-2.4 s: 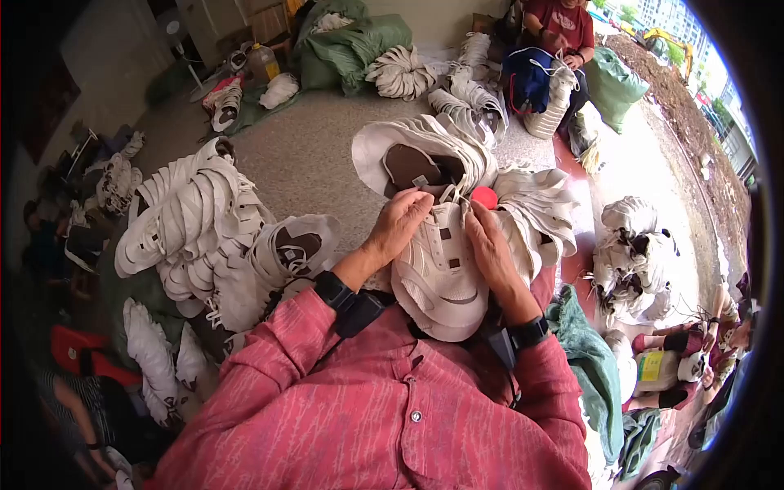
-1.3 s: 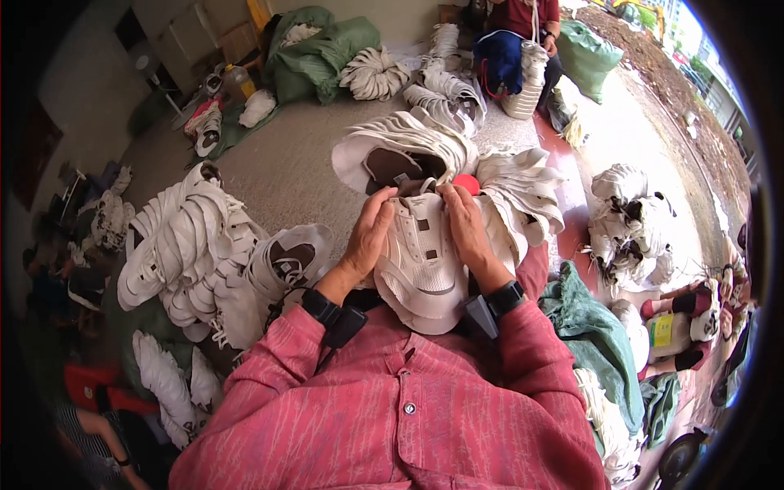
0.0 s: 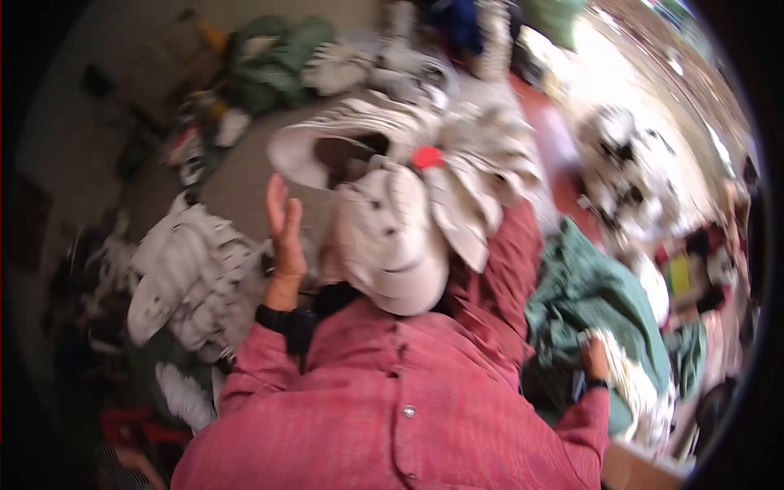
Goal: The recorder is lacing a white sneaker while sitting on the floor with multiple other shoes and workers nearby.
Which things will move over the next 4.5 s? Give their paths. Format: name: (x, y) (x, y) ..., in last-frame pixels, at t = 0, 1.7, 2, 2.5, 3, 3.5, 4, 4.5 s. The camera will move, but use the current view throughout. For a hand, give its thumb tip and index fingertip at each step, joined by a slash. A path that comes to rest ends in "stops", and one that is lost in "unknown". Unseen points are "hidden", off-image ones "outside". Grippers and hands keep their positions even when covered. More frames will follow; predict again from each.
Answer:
white shoelace: hidden (215, 249) (311, 246) (413, 283) (386, 307) (426, 314) (427, 313) (373, 306)
left hand: (290, 200)/(277, 176) (113, 299)/(123, 318) (142, 304)/(139, 299) (167, 297)/(169, 288) (160, 238)/(178, 222) (379, 198)/(346, 166) (365, 198)/(355, 157) (258, 205)/(261, 188)
right hand: (586, 343)/(587, 343) (502, 196)/(492, 214) (601, 183)/(584, 160) (650, 273)/(645, 266) (660, 231)/(665, 220) (406, 144)/(405, 147) (392, 164)/(393, 170) (405, 234)/(404, 227)

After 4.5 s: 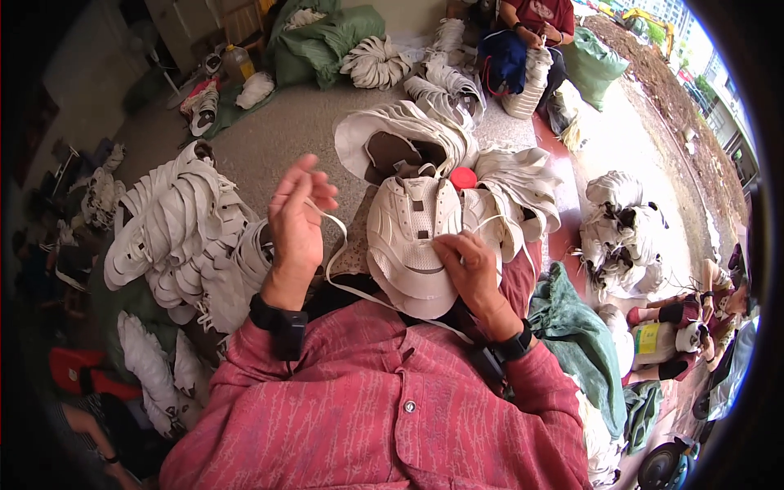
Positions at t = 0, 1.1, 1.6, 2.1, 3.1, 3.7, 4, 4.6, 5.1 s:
white shoelace: (398, 309) (408, 315) (408, 316) (390, 304) (420, 237) (427, 235) (426, 234) (439, 239) (434, 241)
left hand: (311, 178)/(318, 162) (411, 247)/(412, 237) (406, 247)/(412, 233) (359, 231)/(355, 229) (205, 247)/(212, 240) (153, 312)/(151, 306) (134, 301)/(131, 293) (423, 215)/(428, 207) (428, 232)/(425, 228)
right hand: (441, 248)/(442, 241) (433, 242)/(434, 239) (425, 243)/(427, 235) (435, 250)/(432, 239) (649, 319)/(648, 299) (655, 319)/(654, 310) (644, 299)/(644, 293) (487, 216)/(482, 208) (445, 248)/(447, 245)

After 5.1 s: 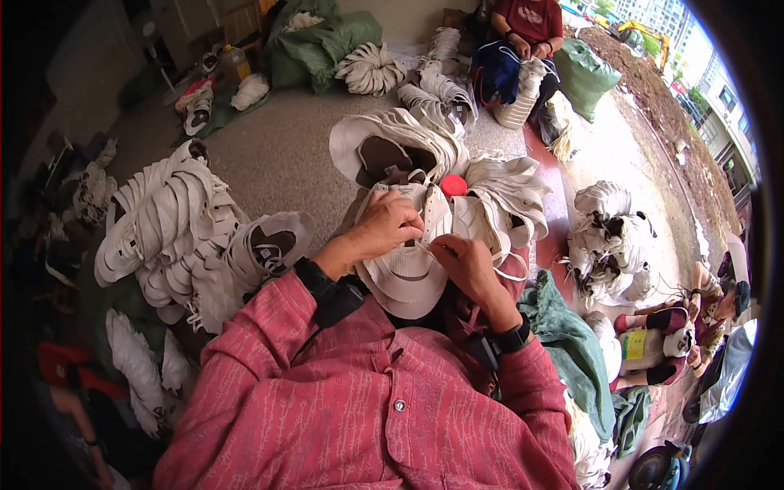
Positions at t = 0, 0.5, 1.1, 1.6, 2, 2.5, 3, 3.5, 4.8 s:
white shoelace: (424, 245) (425, 247) (427, 245) (421, 245) (413, 240) (396, 242) (400, 245) (409, 244) (406, 252)
left hand: (418, 235)/(416, 232) (419, 242)/(420, 238) (417, 238)/(420, 236) (410, 214)/(409, 209) (375, 207)/(377, 190) (384, 239)/(381, 242) (387, 242)/(381, 244) (403, 245)/(395, 245) (395, 251)/(387, 233)
right hand: (435, 252)/(436, 249) (429, 250)/(434, 243) (430, 244)/(434, 226) (423, 238)/(428, 226) (420, 228)/(425, 234) (418, 228)/(411, 236) (416, 233)/(408, 240) (413, 233)/(407, 240) (405, 237)/(403, 238)

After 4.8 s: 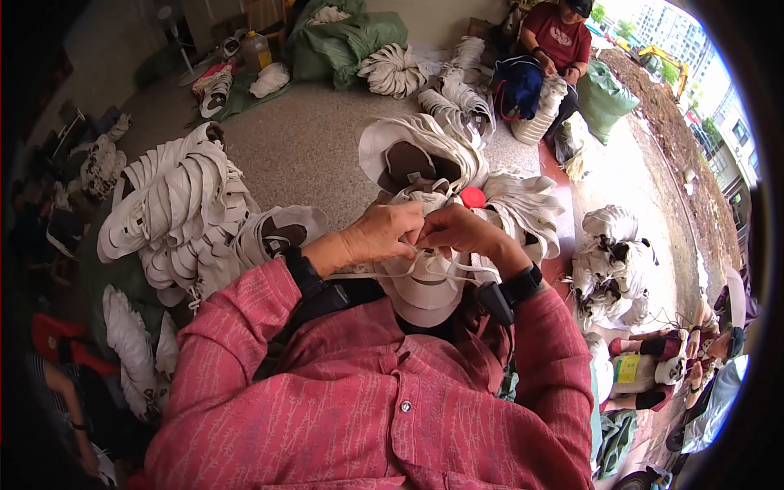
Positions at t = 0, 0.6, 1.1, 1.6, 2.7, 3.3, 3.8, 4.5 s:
white shoelace: (423, 260) (432, 249) (433, 249) (435, 249) (509, 202) (485, 203) (440, 246) (440, 232)
left hand: (412, 257)/(406, 239) (433, 224)/(434, 214) (430, 214)/(429, 229) (431, 301)/(439, 279) (405, 322)/(430, 298) (447, 286)/(457, 240) (362, 268)/(371, 288) (421, 230)/(428, 222)
right hand: (424, 244)/(421, 245) (448, 202)/(445, 199) (437, 208)/(435, 207) (453, 196)/(445, 208) (654, 186)/(647, 182) (708, 185)/(705, 175) (698, 180)/(698, 171) (462, 237)/(461, 226)

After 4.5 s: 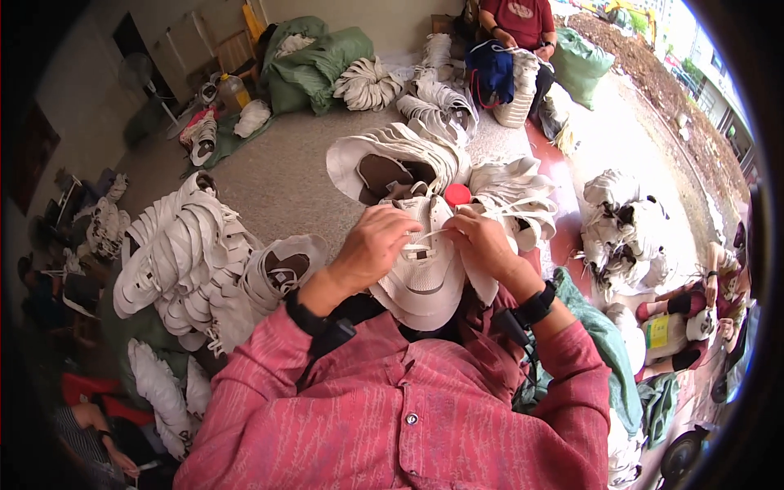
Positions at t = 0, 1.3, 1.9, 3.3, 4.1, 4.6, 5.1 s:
white shoelace: (426, 236) (439, 247) (438, 250) (352, 221) (403, 252) (409, 253) (412, 254)
left hand: (406, 238)/(410, 229) (426, 248)/(428, 242) (422, 252)/(427, 248) (188, 167)/(184, 158) (409, 239)/(407, 233) (424, 215)/(423, 224) (422, 247)/(422, 241)
right hand: (452, 236)/(448, 226) (446, 251)/(448, 249) (442, 242)/(440, 219) (426, 228)/(427, 219) (441, 227)/(443, 222) (446, 230)/(444, 218) (443, 231)/(451, 238)

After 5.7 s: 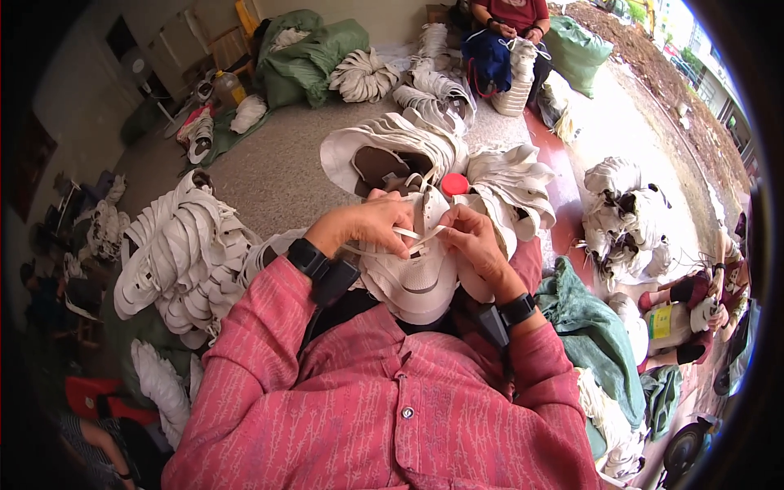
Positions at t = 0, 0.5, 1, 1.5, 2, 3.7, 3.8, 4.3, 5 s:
white shoelace: (414, 243) (412, 247) (405, 221) (389, 250) (402, 227) (416, 233) (415, 233) (414, 237) (416, 240)
left hand: (403, 259)/(401, 249) (417, 225)/(410, 233) (354, 168)/(369, 171) (365, 261)/(363, 250) (386, 217)/(382, 209) (403, 229)/(414, 219) (402, 230)/(413, 220) (400, 247)/(400, 238) (405, 242)/(404, 238)
right hand: (439, 231)/(442, 230) (441, 219)/(443, 237) (440, 217)/(437, 230) (416, 218)/(424, 213) (418, 219)/(421, 218) (429, 234)/(421, 225) (426, 233)/(419, 224) (426, 231)/(427, 224) (432, 239)/(433, 238)

